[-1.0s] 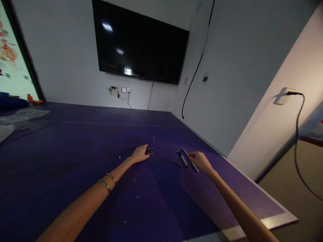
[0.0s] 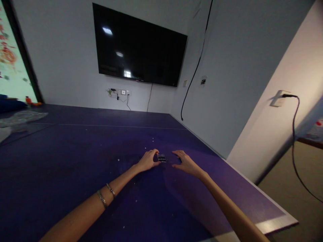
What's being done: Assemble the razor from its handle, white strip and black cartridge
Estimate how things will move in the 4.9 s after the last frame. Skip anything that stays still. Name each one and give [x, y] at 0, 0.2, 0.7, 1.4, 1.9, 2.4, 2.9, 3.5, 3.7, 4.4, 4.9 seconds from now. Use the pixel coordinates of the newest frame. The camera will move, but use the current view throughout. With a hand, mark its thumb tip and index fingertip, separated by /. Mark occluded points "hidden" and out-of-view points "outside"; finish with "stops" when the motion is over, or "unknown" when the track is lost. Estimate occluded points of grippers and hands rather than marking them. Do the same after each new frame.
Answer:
black razor cartridge: [161, 158] [167, 162] [170, 163] [190, 153] [194, 159] stops
left hand: [161, 163]/[160, 154] [165, 168]/[164, 158] [168, 168]/[167, 159] [153, 159]/[152, 154] [150, 162]/[150, 158] [150, 161]/[150, 158] [149, 159]/[149, 156] [118, 155]/[119, 152] [118, 159]/[117, 155] stops
right hand: [174, 166]/[172, 152] [172, 171]/[169, 152] [173, 170]/[168, 156] [192, 158]/[187, 149] [199, 162]/[193, 155] [199, 162]/[192, 157] [192, 155]/[186, 150] [164, 158]/[160, 153] [162, 161]/[160, 157] stops

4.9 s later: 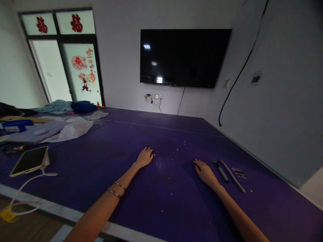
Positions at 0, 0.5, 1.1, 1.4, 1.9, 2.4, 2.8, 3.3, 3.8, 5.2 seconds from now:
razor handle with black head: [222, 171] [221, 170] [221, 169] [221, 168] [209, 158] [189, 152] [184, 153] [168, 156] [167, 158] [168, 154]
long white curved strip: [233, 176] [233, 176] [233, 176] [233, 176] [233, 176] [233, 176] [233, 176] [233, 176] [233, 176] [227, 167]
left hand: [153, 154]/[153, 151] [153, 154]/[152, 150] [153, 154]/[152, 149] [153, 154]/[152, 149] [174, 151]/[176, 153] [192, 152]/[190, 160] [186, 154]/[184, 161] [170, 153]/[167, 157] [168, 156]/[166, 157] [168, 158]/[166, 160]
right hand: [196, 166]/[193, 162] [207, 160]/[203, 155] [223, 173]/[223, 174] [224, 174]/[222, 174] [211, 164]/[210, 167] [193, 160]/[191, 161] [188, 163]/[186, 163] [202, 172]/[197, 171] [208, 175]/[204, 174] [232, 174]/[231, 177]

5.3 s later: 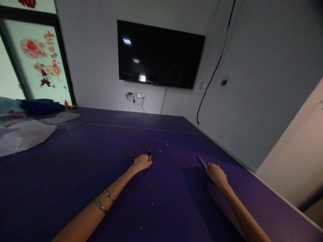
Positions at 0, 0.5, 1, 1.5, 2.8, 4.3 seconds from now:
long white curved strip: [205, 165] [166, 162] [160, 159] stops
black razor cartridge: [214, 167] [214, 167] [214, 167] [214, 167] [214, 166] [170, 158]
right hand: [208, 170]/[207, 171] [166, 162]/[165, 163] [160, 161]/[160, 163] [157, 161]/[159, 162] [221, 170]/[213, 159] [173, 163]/[167, 152]

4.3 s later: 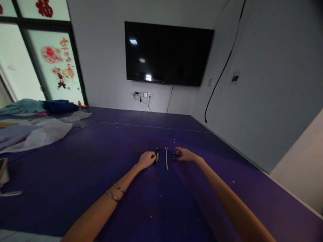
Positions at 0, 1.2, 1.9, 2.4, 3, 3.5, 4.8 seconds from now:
left hand: [155, 156]/[154, 159] [155, 156]/[154, 160] [144, 146]/[144, 147] [143, 151]/[143, 148] [143, 151]/[143, 147] [143, 148]/[143, 146] [159, 152]/[157, 153]
right hand: [180, 160]/[174, 150] [176, 159]/[171, 149] [188, 156]/[184, 153] stops

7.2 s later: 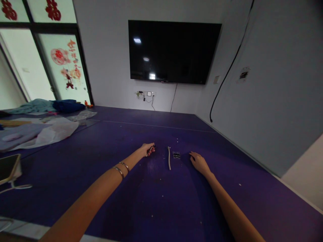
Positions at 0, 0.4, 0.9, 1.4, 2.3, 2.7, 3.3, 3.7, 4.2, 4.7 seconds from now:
razor handle with black head: [150, 149] [150, 150] [150, 149] [150, 149] [158, 146] [160, 142] [161, 143] [163, 144] [163, 141] [165, 144]
long white curved strip: [169, 158] [169, 158] [169, 158] [169, 158] [169, 158] [169, 158] [169, 158] [169, 157] [180, 132] [177, 137]
left hand: [154, 144]/[154, 149] [154, 144]/[153, 149] [154, 144]/[153, 149] [154, 144]/[153, 148] [162, 139]/[163, 145] [162, 139]/[166, 140] [166, 141]/[164, 139] [167, 143]/[165, 140] [166, 143]/[163, 141] [169, 147]/[165, 144]
right hand: [192, 157]/[189, 154] [192, 157]/[189, 154] [192, 157]/[189, 154] [191, 157]/[189, 154] [192, 157]/[189, 154] [192, 157]/[189, 153] [170, 156]/[174, 159] [169, 158]/[171, 161] [188, 139]/[185, 137] [188, 140]/[185, 140]

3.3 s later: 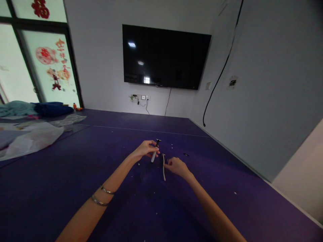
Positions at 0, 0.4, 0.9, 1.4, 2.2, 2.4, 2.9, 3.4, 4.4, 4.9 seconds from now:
razor handle with black head: [155, 152] [157, 152] [157, 149] [160, 153] [161, 154] [162, 153] [162, 153] [162, 155] [162, 153] [161, 151]
long white curved strip: [164, 167] [163, 166] [175, 140] [172, 146] [171, 147] [171, 147] [173, 147] [169, 150] [170, 148] [173, 145]
left hand: [160, 149]/[158, 147] [161, 151]/[159, 148] [161, 152]/[158, 149] [163, 156]/[159, 153] [165, 156]/[161, 153] [164, 157]/[161, 153] [165, 158]/[161, 154] [165, 157]/[161, 153] stops
right hand: [165, 164]/[168, 167] [163, 167]/[165, 170] [183, 147]/[179, 145] [183, 149]/[180, 148] [183, 149]/[180, 148] [184, 150]/[181, 148] [184, 150]/[181, 148] [183, 151]/[179, 149] [183, 150]/[180, 148] [185, 148]/[182, 147]

